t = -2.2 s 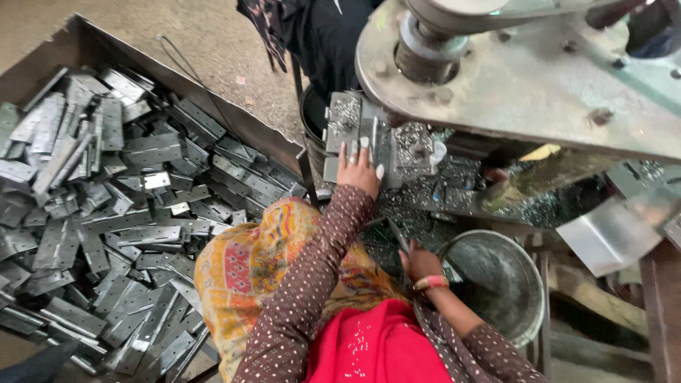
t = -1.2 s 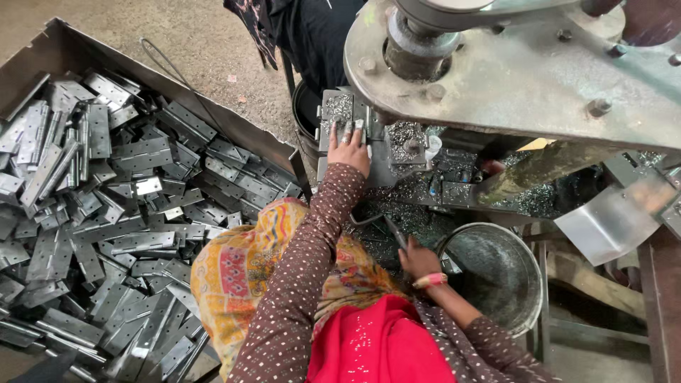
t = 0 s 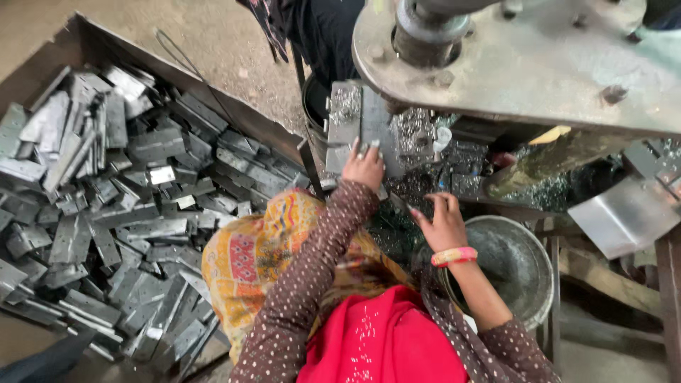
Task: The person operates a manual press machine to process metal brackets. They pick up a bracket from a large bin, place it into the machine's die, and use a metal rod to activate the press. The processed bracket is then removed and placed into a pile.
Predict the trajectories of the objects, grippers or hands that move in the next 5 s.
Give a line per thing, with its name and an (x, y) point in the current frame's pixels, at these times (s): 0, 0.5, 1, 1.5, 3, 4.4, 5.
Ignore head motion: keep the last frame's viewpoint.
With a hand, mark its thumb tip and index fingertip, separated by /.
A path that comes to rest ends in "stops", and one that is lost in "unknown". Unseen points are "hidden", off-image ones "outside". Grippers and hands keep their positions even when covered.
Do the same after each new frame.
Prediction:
metal press lever handle: (404, 206) (403, 208) (407, 208) (404, 208) (406, 225) (414, 203) (405, 208)
steel hinge bracket: (372, 163) (351, 159) (348, 138) (379, 150) (374, 116) (371, 102) (371, 102)
left hand: (380, 161)/(378, 156) (381, 184)/(375, 175) (349, 167)/(341, 156) (378, 183)/(371, 179) (378, 165)/(373, 163) (248, 184)/(236, 184) (357, 185)/(355, 179)
right hand: (415, 212)/(430, 197) (412, 213)/(426, 197) (412, 212)/(425, 198) (412, 216)/(424, 203) (406, 242)/(419, 235) (416, 225)/(419, 196) (407, 227)/(413, 206)

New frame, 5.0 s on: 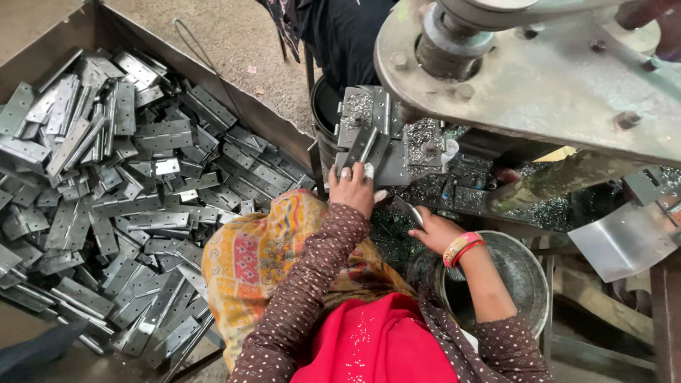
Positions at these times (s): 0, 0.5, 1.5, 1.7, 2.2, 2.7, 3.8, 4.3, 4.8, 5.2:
metal press lever handle: (411, 213) (416, 214) (413, 216) (405, 240) (407, 236) (405, 235) (425, 222) (418, 218) (420, 221) (406, 235)
steel hinge bracket: (364, 152) (390, 160) (386, 127) (388, 144) (387, 126) (388, 125) (391, 171) (366, 160) (386, 162) (387, 152)
left hand: (367, 186)/(364, 180) (393, 197)/(380, 192) (386, 167)/(379, 164) (385, 174)/(378, 177) (388, 168)/(380, 170) (388, 174)/(382, 173) (387, 197)/(386, 184) (396, 164)/(393, 159) (394, 186)/(378, 169) (391, 184)/(379, 173)
right hand: (412, 231)/(419, 211) (414, 232)/(424, 213) (414, 237)/(428, 231) (405, 256)/(421, 244) (406, 253)/(420, 247) (408, 254)/(421, 247) (426, 210)/(439, 201) (425, 213)/(439, 201) (422, 215)/(433, 204) (405, 255)/(419, 241)

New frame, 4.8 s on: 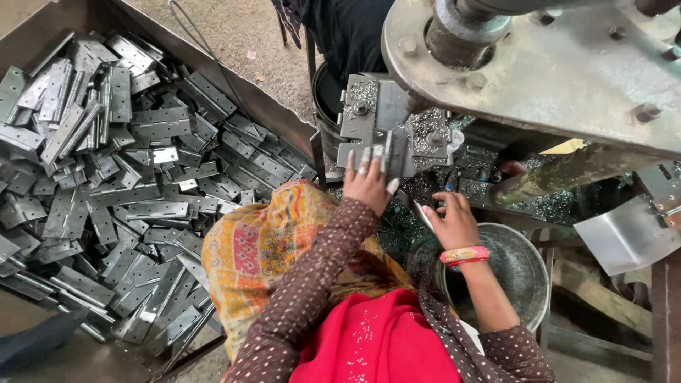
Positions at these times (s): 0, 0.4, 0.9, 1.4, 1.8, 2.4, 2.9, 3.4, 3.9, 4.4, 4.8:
metal press lever handle: (422, 215) (407, 227) (407, 229) (410, 228) (419, 215) (416, 209) (415, 210) (417, 211) (415, 215) (428, 221) (414, 208)
steel hinge bracket: (387, 154) (388, 144) (387, 129) (391, 113) (390, 103) stops
left hand: (395, 179)/(379, 161) (393, 177)/(381, 165) (389, 160)/(381, 155) (390, 156)/(384, 156) (391, 145)/(384, 145) (298, 129)/(289, 118) (244, 146)/(230, 147) (241, 150)/(231, 151) (239, 130)/(218, 123) (224, 115)/(193, 110) (231, 123)/(209, 113)
right hand: (425, 209)/(436, 197) (405, 249)/(420, 233) (407, 245)/(422, 237) (409, 242)/(424, 237) (416, 236)/(431, 228) (427, 211)/(440, 198) (430, 206)/(437, 195) (430, 206)/(438, 196) (429, 212)/(436, 201) (441, 214)/(447, 204) (428, 206)/(434, 197)

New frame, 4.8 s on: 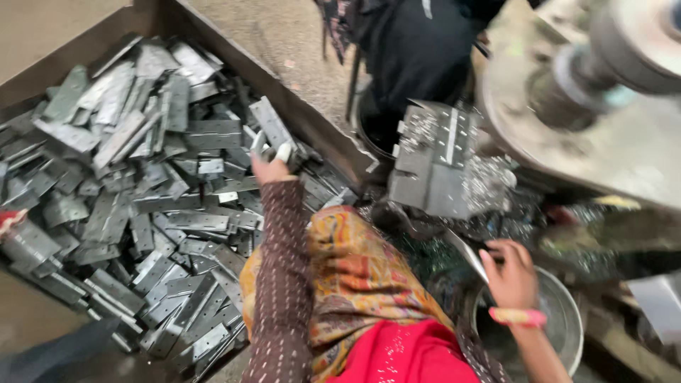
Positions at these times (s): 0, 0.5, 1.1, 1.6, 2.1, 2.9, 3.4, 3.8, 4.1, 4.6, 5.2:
metal press lever handle: (468, 253) (484, 265) (471, 255) (451, 265) (451, 262) (461, 259) (453, 260) (498, 276) (492, 270) (496, 275) (449, 265)
steel hinge bracket: (272, 128) (439, 212) (450, 181) (452, 180) (449, 162) (452, 153) (451, 147) (460, 212) (478, 211) (445, 188) (433, 160)
left hand: (287, 145)/(265, 132) (421, 231)/(412, 208) (441, 214)/(432, 203) (440, 216)/(434, 205) (442, 193)/(434, 182) (438, 189)/(433, 186) (443, 174)/(433, 173) (447, 232)/(448, 216) (458, 218)/(457, 208) (430, 208)/(412, 188) (425, 213)/(427, 202)
right hand: (484, 254)/(491, 245) (480, 259)/(487, 250) (457, 270)/(474, 261) (446, 280)/(460, 276) (447, 276)/(460, 271) (453, 275)/(468, 269) (451, 275)/(466, 265) (499, 247)/(518, 236) (504, 249)/(523, 238) (499, 250)/(514, 239) (443, 285)/(460, 270)

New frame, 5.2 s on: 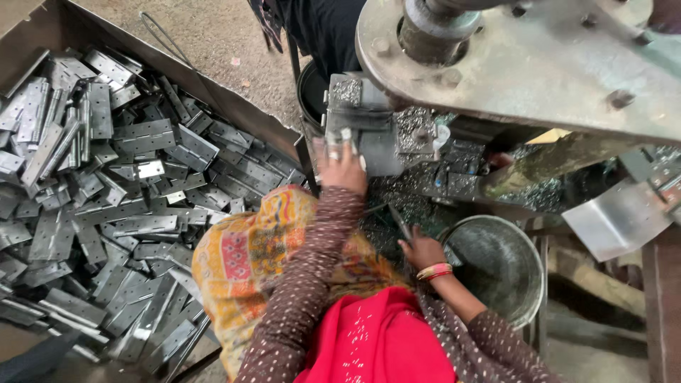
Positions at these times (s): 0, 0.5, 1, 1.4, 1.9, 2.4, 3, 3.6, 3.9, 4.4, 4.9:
metal press lever handle: (400, 223) (409, 212) (410, 214) (402, 223) (403, 214) (408, 211) (397, 222) (397, 222) (397, 222) (397, 222) (417, 197)
steel hinge bracket: (356, 120) (369, 107) (378, 138) (375, 128) (376, 113) (377, 102) (384, 104) stops
left hand: (366, 176)/(368, 165) (366, 126)/(354, 117) (378, 174)/(368, 168) (375, 165)/(368, 164) (378, 152)/(373, 159) (382, 137)/(370, 146) (323, 205)/(320, 185) (276, 201)/(270, 188) (274, 198)/(268, 185) (257, 154)/(243, 147) (213, 151)/(196, 154)
right hand: (402, 245)/(416, 228) (410, 234)/(424, 219) (407, 236)/(422, 220) (403, 239)/(418, 230) (405, 233)/(420, 220) (409, 233)/(423, 225) (418, 218)/(428, 197) (351, 312)/(343, 295) (351, 321)/(343, 299) (371, 281)/(367, 253) (433, 205)/(432, 194)

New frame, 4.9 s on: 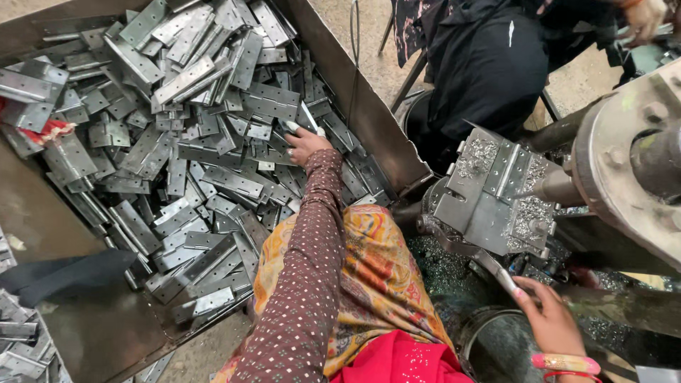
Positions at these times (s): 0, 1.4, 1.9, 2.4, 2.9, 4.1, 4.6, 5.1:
metal press lever handle: (498, 273) (497, 272) (505, 288) (490, 287) (476, 287) (460, 290) (464, 284) (466, 281)
steel hinge bracket: (272, 102) (297, 99) (450, 221) (467, 210) (498, 217) (500, 195) (506, 187) (512, 177)
left hand: (310, 135)/(294, 131) (285, 108)/(284, 100) (437, 191)/(444, 164) (449, 249)/(443, 223) (483, 237)/(476, 219) (479, 224)/(476, 210) (491, 220)/(482, 208) (493, 210)/(481, 204)
right hand: (518, 293)/(517, 280) (511, 285)/(511, 275) (505, 299)/(512, 284) (486, 315)/(502, 305) (473, 306)/(489, 308) (457, 309)/(470, 313) (463, 306)/(475, 306) (466, 307)/(477, 307)

